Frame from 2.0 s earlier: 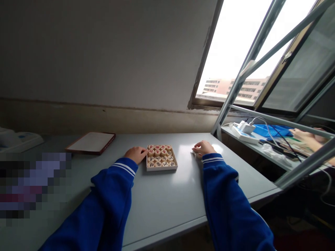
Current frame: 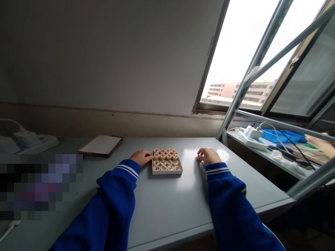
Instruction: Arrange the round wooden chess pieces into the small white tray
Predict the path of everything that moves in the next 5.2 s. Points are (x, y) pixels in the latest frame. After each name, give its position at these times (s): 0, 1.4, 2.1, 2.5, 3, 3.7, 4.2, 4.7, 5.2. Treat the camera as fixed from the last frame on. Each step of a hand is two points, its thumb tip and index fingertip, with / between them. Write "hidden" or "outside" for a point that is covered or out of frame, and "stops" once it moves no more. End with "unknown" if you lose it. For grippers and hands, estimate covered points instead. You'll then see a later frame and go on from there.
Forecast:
round wooden chess piece: (199, 158) (156, 162) stops
round wooden chess piece: hidden (199, 162) (163, 160) stops
round wooden chess piece: hidden hidden hidden (211, 165) (185, 158) (171, 161) (170, 158) stops
round wooden chess piece: hidden hidden hidden hidden hidden hidden hidden (190, 164) (177, 160)
left hand: (153, 156)/(151, 162) (159, 160)/(149, 164) (153, 160)/(148, 166) stops
right hand: (197, 156)/(197, 155) (198, 163)/(195, 160) (183, 153)/(185, 153) (209, 164)/(211, 162) (183, 158)/(183, 157) (171, 162)/(172, 160) (175, 161)/(175, 164) (187, 162)/(189, 162) (176, 164)/(175, 157)

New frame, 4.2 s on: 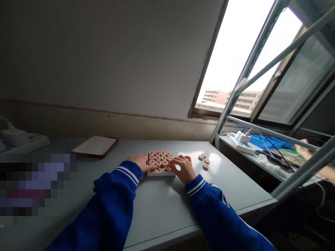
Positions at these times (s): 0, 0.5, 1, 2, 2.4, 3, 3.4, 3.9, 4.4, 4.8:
round wooden chess piece: hidden (184, 166) (171, 161) (172, 157) stops
round wooden chess piece: (206, 166) (206, 166) (206, 166) (206, 166) (207, 166) (205, 167) (190, 167) (155, 160) stops
round wooden chess piece: (207, 162) (207, 162) (207, 162) (207, 162) (207, 162) (207, 162) (207, 162) (207, 162) (206, 160) (196, 157)
left hand: (159, 165)/(149, 160) (153, 163)/(146, 166) (150, 165)/(145, 171) (152, 162)/(150, 172) (152, 160)/(149, 171) (151, 161)/(150, 170) (152, 159)/(149, 169) (158, 157)/(149, 170) (155, 157)/(149, 169) (154, 156)/(148, 169)
right hand: (170, 162)/(170, 165) (181, 163)/(183, 164) (170, 165)/(169, 159) (213, 166)/(206, 160) (214, 169)/(208, 165) (205, 166)/(205, 164) (189, 167)/(192, 165) (161, 160)/(158, 158) (205, 161)/(204, 156) (195, 157)/(195, 156)

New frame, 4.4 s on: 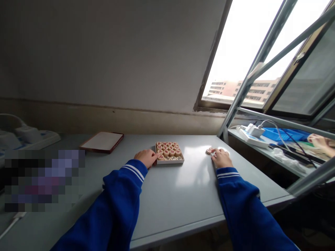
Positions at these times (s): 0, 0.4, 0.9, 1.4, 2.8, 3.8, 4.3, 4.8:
printed chess box lid: (103, 142) (103, 142) (103, 142) (103, 142) (103, 142) (103, 142) (105, 142) (177, 134)
round wooden chess piece: (214, 155) (204, 152) (168, 157) stops
round wooden chess piece: (209, 151) (209, 151) (209, 151) (209, 153) (173, 157) stops
round wooden chess piece: (212, 149) (212, 149) (212, 149) hidden (213, 151) (179, 157) stops
left hand: (160, 153)/(154, 165) (159, 152)/(154, 165) (157, 154)/(154, 165) (157, 154)/(154, 164) (158, 154)/(154, 164) (158, 153)/(155, 164) (119, 146)/(117, 149) (166, 133)/(165, 134)
right hand: (212, 156)/(211, 152) (202, 153)/(201, 151) (173, 158)/(171, 154) (207, 153)/(206, 152) (211, 151)/(208, 148) (187, 152)/(182, 151) (192, 151)/(184, 153) (195, 145)/(191, 137)

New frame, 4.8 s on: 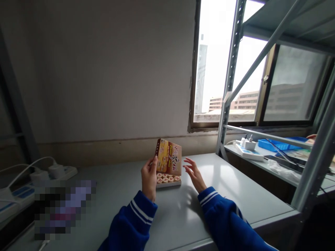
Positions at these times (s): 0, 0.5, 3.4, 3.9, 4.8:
printed chess box lid: (169, 157) (169, 172) (166, 175) (168, 175) (167, 165)
left hand: (158, 158)/(159, 159) (158, 170)/(155, 161) (156, 171)/(157, 172) (158, 171)/(157, 169) (159, 165)/(153, 156)
right hand: (187, 165)/(185, 158) (175, 172)/(181, 160) (186, 155)/(184, 151) (173, 166)/(174, 159) (177, 167)/(176, 152)

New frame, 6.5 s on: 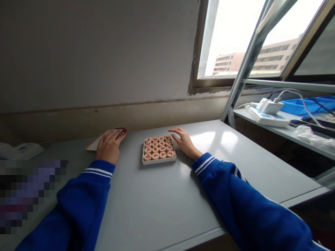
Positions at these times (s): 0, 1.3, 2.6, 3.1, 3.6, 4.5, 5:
round wooden chess piece: (167, 138) (167, 138) (167, 138) (167, 137) (173, 133) (183, 135) (183, 135)
left hand: (118, 141)/(128, 133) (145, 139)/(147, 139) stops
right hand: (172, 134)/(167, 131) (168, 137)/(165, 136) (167, 138)/(167, 135) (169, 136)/(167, 134) (175, 132)/(170, 132) (185, 131)/(183, 133) (184, 133)/(183, 134)

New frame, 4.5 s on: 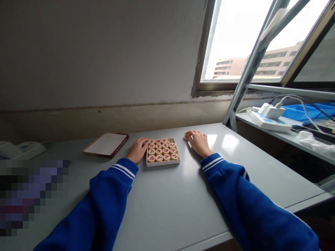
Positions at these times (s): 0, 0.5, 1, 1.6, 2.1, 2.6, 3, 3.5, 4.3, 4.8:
round wooden chess piece: (172, 144) (172, 144) (172, 144) (173, 144) (189, 141) (188, 141) (188, 142) hidden hidden hidden
round wooden chess piece: (173, 149) (173, 149) (173, 149) (173, 149) (173, 149) (173, 148) (191, 146) hidden hidden hidden
right hand: (188, 134)/(186, 136) (188, 135)/(186, 137) (186, 135)/(185, 135) (172, 145)/(173, 142) (188, 138)/(191, 138) (172, 150)/(174, 146) (191, 144)/(198, 145) (173, 158)/(173, 155) (182, 140)/(182, 131) (205, 137)/(199, 133)

